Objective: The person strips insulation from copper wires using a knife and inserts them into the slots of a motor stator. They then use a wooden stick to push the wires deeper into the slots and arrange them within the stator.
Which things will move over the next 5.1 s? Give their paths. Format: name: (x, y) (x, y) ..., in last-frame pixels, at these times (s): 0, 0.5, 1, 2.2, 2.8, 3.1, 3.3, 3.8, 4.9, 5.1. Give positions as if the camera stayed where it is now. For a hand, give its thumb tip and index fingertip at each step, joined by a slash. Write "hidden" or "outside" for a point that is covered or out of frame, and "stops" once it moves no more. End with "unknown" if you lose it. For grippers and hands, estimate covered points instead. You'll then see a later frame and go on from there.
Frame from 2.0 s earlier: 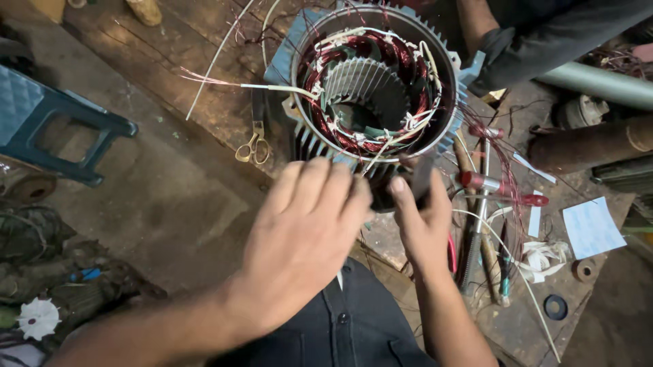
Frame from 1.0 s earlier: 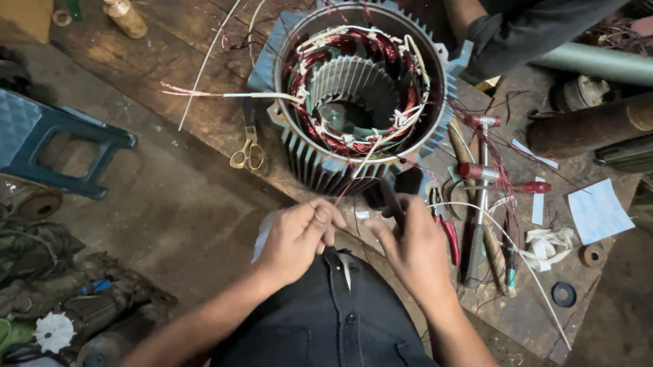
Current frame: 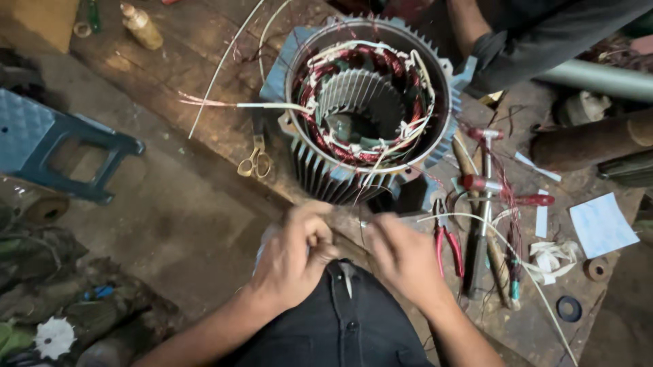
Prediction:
dark flat knife blade: (365, 214) (355, 216) (349, 214) (337, 224) (334, 216) (330, 216) (340, 213) (354, 205) (336, 220) (351, 212)
sleeved copper lead wire bunch: (365, 183) (372, 178) (359, 183) (350, 192) (352, 190) (350, 191) (352, 186) stops
left hand: (336, 238)/(327, 217) (334, 239)/(345, 226) (320, 242)/(322, 237) (324, 237)/(326, 228) (320, 244)/(331, 230) (319, 244)/(326, 232) (323, 242)/(323, 233) (324, 244)/(336, 227) (326, 248)/(330, 238) (324, 247)/(328, 233)
right hand: (373, 234)/(377, 225) (368, 222)/(374, 208) (362, 225)/(368, 218) (351, 232)/(358, 222) (358, 228)/(360, 211) (357, 223)/(363, 214) (355, 229)/(360, 218) (364, 217)/(369, 207) (355, 232)/(363, 218) (353, 226)/(362, 218)

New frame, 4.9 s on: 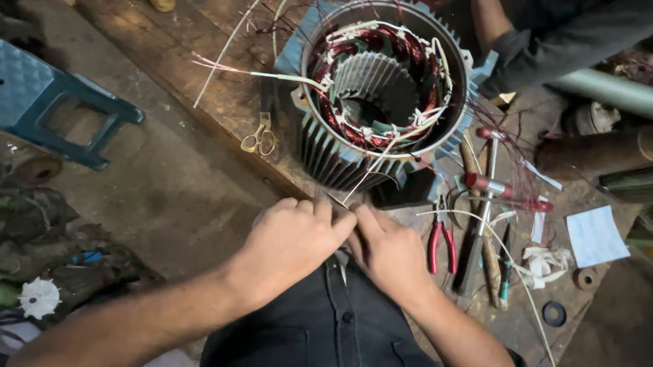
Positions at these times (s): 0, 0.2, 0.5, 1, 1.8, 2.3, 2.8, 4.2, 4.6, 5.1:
dark flat knife blade: (340, 204) (356, 198) (412, 180) (352, 198) (353, 198) (402, 182) (343, 215) (373, 180) (353, 217) (423, 153)
sleeved copper lead wire bunch: (364, 177) (364, 174) (359, 168) (364, 177) (368, 169) (364, 166) (366, 179) (367, 174) (371, 175) (395, 154)
left hand: (328, 230)/(333, 220) (326, 229)/(331, 216) (345, 225)/(354, 212) (328, 232)/(334, 219) (327, 232)/(335, 223) (344, 213)/(348, 211) (328, 235)/(334, 223) (334, 232)/(337, 222) (346, 231)/(337, 221) (385, 197)/(391, 164)
right hand: (358, 217)/(368, 205) (356, 212)/(365, 205) (403, 200)/(409, 194) (362, 207)/(374, 198) (361, 215)/(371, 201) (397, 203)/(402, 196) (363, 223)/(372, 213) (366, 209)/(377, 205) (366, 219)/(372, 219) (398, 161)/(397, 160)

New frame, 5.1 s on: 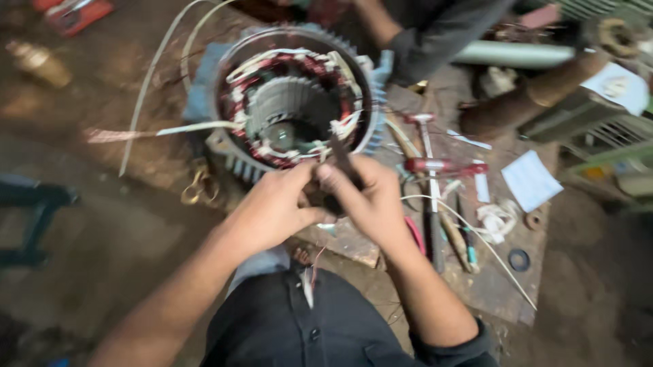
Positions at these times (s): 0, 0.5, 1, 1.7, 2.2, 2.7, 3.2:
dark flat knife blade: (344, 161) (330, 239) (316, 222) (318, 200) (316, 223) (304, 210) (288, 225)
sleeved copper lead wire bunch: (320, 168) (324, 183) (312, 191) (298, 194) (296, 193) (304, 192) (295, 196)
left hand: (323, 210)/(320, 178) (317, 215)/(332, 195) (289, 237)/(294, 245) (281, 252)/(285, 253) (269, 247)/(275, 230) (277, 263)/(286, 241) (271, 264)/(271, 257)
right hand: (323, 175)/(324, 173) (322, 243)/(322, 227) (321, 241)/(328, 230) (310, 234)/(312, 221) (328, 236)/(327, 227) (323, 224)/(323, 212) (304, 235)/(307, 228)

